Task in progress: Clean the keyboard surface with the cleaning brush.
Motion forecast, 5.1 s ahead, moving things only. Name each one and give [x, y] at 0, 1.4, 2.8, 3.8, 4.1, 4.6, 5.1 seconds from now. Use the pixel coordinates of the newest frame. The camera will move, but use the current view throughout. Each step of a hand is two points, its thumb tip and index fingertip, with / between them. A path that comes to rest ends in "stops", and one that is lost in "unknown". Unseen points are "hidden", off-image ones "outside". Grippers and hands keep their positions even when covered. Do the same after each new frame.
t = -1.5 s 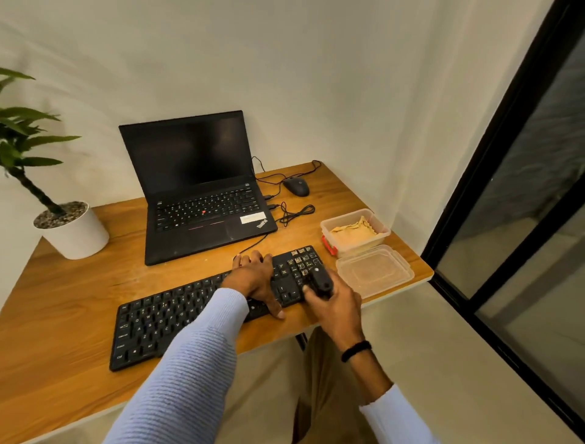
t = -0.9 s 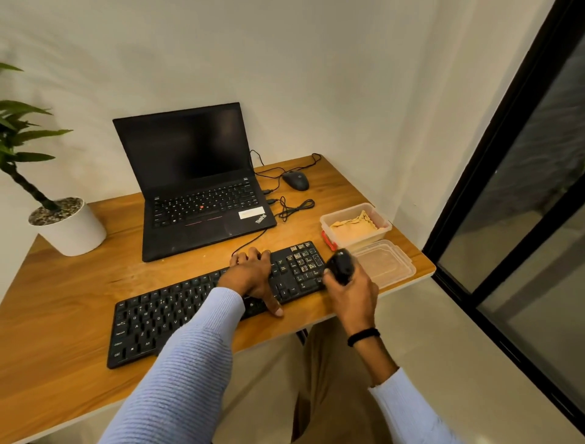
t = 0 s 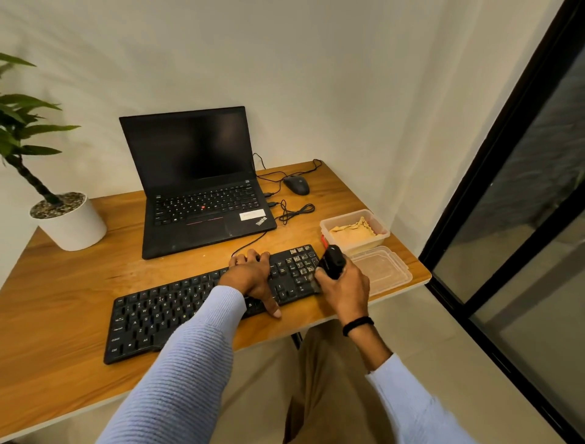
black cleaning brush: [331, 262] [340, 241] [286, 253] [371, 258] [331, 277] [279, 268] [295, 249]
left hand: [278, 315]/[267, 253] [279, 313]/[265, 252] [277, 312]/[263, 253] [234, 307]/[239, 283] [221, 322]/[233, 322] [265, 300]/[236, 278] [265, 300]/[235, 277]
right hand: [313, 271]/[323, 262] [327, 248]/[345, 224] [277, 262]/[273, 237] [369, 250]/[378, 236] [329, 274]/[338, 259] [271, 272]/[278, 256] [285, 257]/[292, 239]

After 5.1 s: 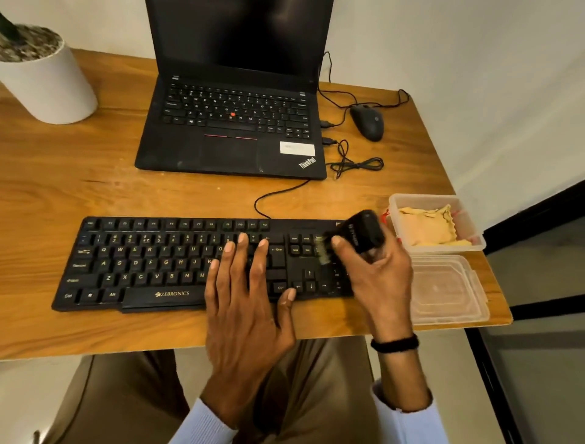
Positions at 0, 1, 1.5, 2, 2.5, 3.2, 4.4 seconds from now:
black cleaning brush: [353, 235] [400, 261] [378, 265] [399, 275] [400, 269] [392, 256] [349, 211]
left hand: [285, 288]/[254, 243] [287, 291]/[264, 248] [285, 292]/[269, 250] [287, 294]/[282, 254] [344, 299]/[312, 209] [336, 304]/[312, 212] [336, 303]/[310, 214]
right hand: [334, 243]/[353, 218] [387, 258]/[407, 245] [364, 266]/[382, 246] [378, 275]/[398, 258] [382, 266]/[406, 247] [371, 260]/[386, 241] [340, 215]/[349, 202]

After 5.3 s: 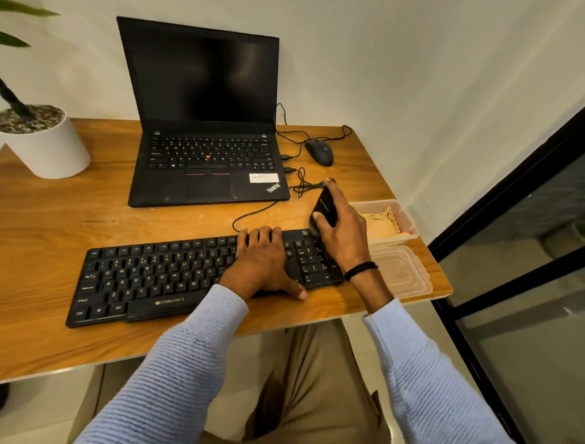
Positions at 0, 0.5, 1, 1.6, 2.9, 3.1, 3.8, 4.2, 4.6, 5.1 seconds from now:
black cleaning brush: [324, 210] [326, 217] [338, 236] [329, 231] [305, 231] [317, 230] [337, 270] [343, 268] [352, 272] [325, 260]
right hand: [316, 214]/[330, 179] [320, 219]/[329, 187] [328, 239]/[332, 207] [324, 239]/[328, 215] [300, 238]/[302, 217] [313, 241]/[317, 219] [325, 279]/[340, 253] [331, 279]/[349, 252] [339, 280]/[359, 255] [321, 265]/[332, 244]

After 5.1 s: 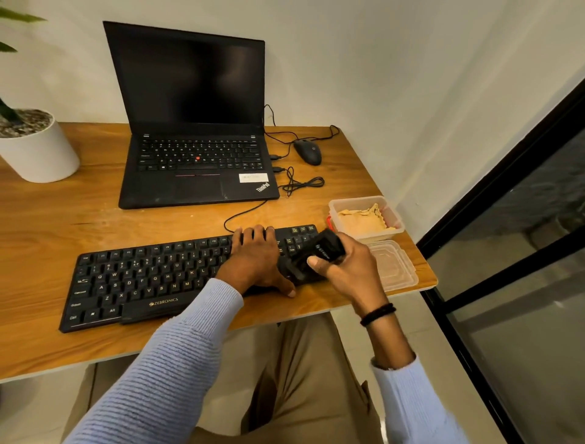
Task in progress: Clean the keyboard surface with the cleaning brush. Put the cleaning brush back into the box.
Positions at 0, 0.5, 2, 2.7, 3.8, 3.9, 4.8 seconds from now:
black cleaning brush: [313, 255] [295, 215] [273, 293] [261, 304] [396, 255] stops
left hand: [296, 290]/[270, 224] [296, 292]/[268, 225] [266, 316]/[254, 273] [246, 321]/[240, 281] [374, 289]/[365, 258] [376, 290]/[367, 259] [360, 238]/[342, 189]
right hand: [309, 260]/[319, 239] [293, 218]/[301, 202] [275, 291]/[274, 270] [270, 302]/[264, 291] [384, 261]/[405, 254] [382, 261]/[405, 254] [366, 214]/[371, 206]

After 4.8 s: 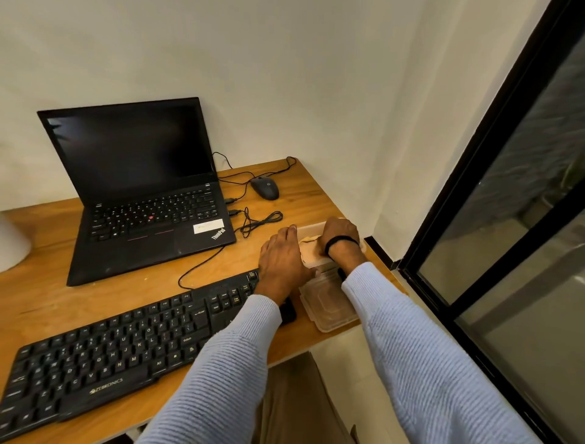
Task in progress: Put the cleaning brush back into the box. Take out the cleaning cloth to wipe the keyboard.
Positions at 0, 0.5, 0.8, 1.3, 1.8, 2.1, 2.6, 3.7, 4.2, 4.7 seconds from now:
yellow cleaning cloth: [313, 250] [316, 220] [263, 267] [157, 342] [118, 364] [117, 365] [57, 414] [106, 334] [62, 338] [38, 353]
left hand: [319, 268]/[292, 222] [320, 283]/[278, 215] [240, 265]/[246, 253] [119, 325]/[132, 334] [61, 329]/[101, 330] [56, 333]/[113, 338] [76, 351]/[96, 347] [25, 380]/outside [61, 393]/outside [64, 396]/outside
right hand: [323, 241]/[329, 232] [313, 218]/[327, 223] [272, 249]/[270, 242] [158, 305]/[166, 297] [127, 323]/[116, 321] [130, 324]/[125, 320] [55, 408]/[99, 330] [101, 312]/[119, 296] [74, 357]/[21, 350] [62, 353]/[15, 355]

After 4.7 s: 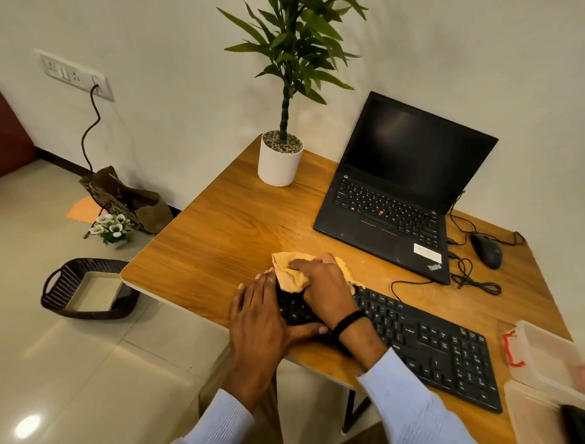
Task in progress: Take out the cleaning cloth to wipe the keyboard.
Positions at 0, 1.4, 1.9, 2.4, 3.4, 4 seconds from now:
yellow cleaning cloth: [306, 272] [300, 276] [301, 253] [313, 263] [304, 279] [328, 255]
left hand: [326, 324]/[270, 269] [326, 322]/[269, 271] [300, 329]/[262, 280] [295, 325]/[265, 280] [293, 322]/[263, 286] [282, 322]/[273, 238]
right hand: [312, 282]/[289, 261] [304, 280]/[289, 267] [312, 265]/[304, 237] [319, 265]/[315, 245] [295, 288]/[267, 272] [337, 258]/[323, 235]

